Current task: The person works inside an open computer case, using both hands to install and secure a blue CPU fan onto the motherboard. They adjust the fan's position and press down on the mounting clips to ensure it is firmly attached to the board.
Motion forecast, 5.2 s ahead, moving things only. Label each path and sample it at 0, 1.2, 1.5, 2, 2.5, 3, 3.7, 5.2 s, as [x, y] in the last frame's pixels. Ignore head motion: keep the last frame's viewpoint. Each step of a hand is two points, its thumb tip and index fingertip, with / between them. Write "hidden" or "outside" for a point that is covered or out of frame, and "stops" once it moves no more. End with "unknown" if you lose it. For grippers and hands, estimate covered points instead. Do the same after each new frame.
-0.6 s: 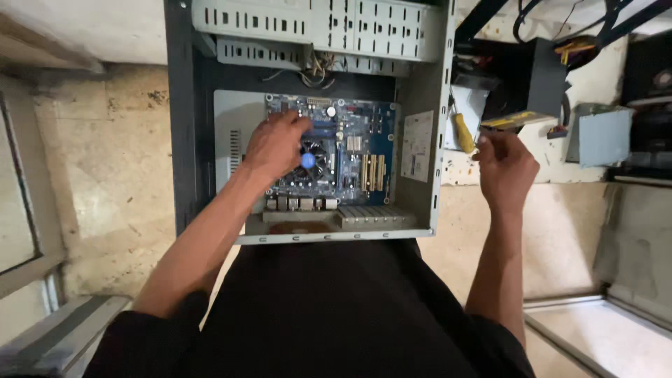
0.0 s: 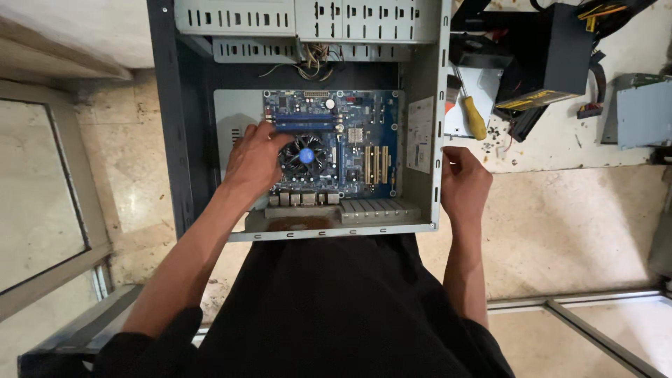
orange-handled brush: [452, 98] [452, 98] [452, 98] [452, 98] [452, 98] [459, 104] [336, 157] [295, 103]
left hand: [274, 165]/[288, 143] [275, 165]/[290, 144] [276, 166]/[287, 147] [270, 167]/[277, 157] [279, 165]/[290, 149] [270, 156]/[276, 129] [285, 168]/[287, 137] [262, 113]/[266, 112]
right hand: [443, 153]/[444, 151] [439, 152]/[439, 151] [439, 151]/[438, 152] [438, 150]/[436, 152] [460, 125]/[462, 120] [467, 114]/[477, 113] [355, 178]/[348, 169] [277, 110]/[281, 110]

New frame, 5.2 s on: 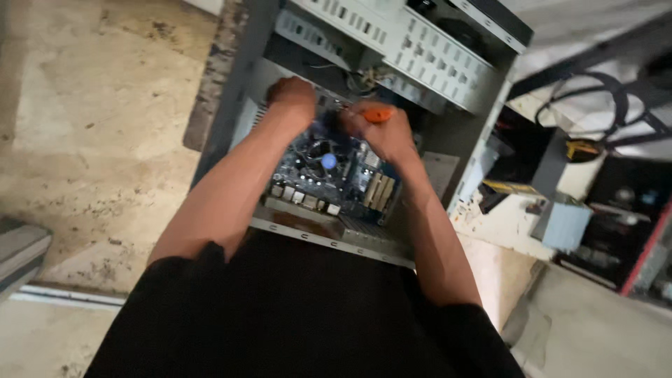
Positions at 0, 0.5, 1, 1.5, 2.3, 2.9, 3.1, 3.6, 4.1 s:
orange-handled brush: [365, 116] [353, 102] [392, 143] [408, 152] [423, 159] [406, 140] [415, 133] [411, 123] [406, 153]
left hand: [304, 102]/[304, 102] [300, 86]/[303, 95] [306, 112]/[303, 110] [308, 110]/[305, 110] [314, 110]/[315, 120] [311, 139]/[308, 122] [313, 111]/[309, 117] stops
right hand: [343, 114]/[343, 114] [342, 99]/[343, 96] [390, 143]/[383, 134] [395, 153]/[393, 143] [409, 160]/[405, 154] [389, 144]/[389, 134] [408, 130]/[412, 125] [408, 117]/[409, 115] [397, 157]/[395, 148]

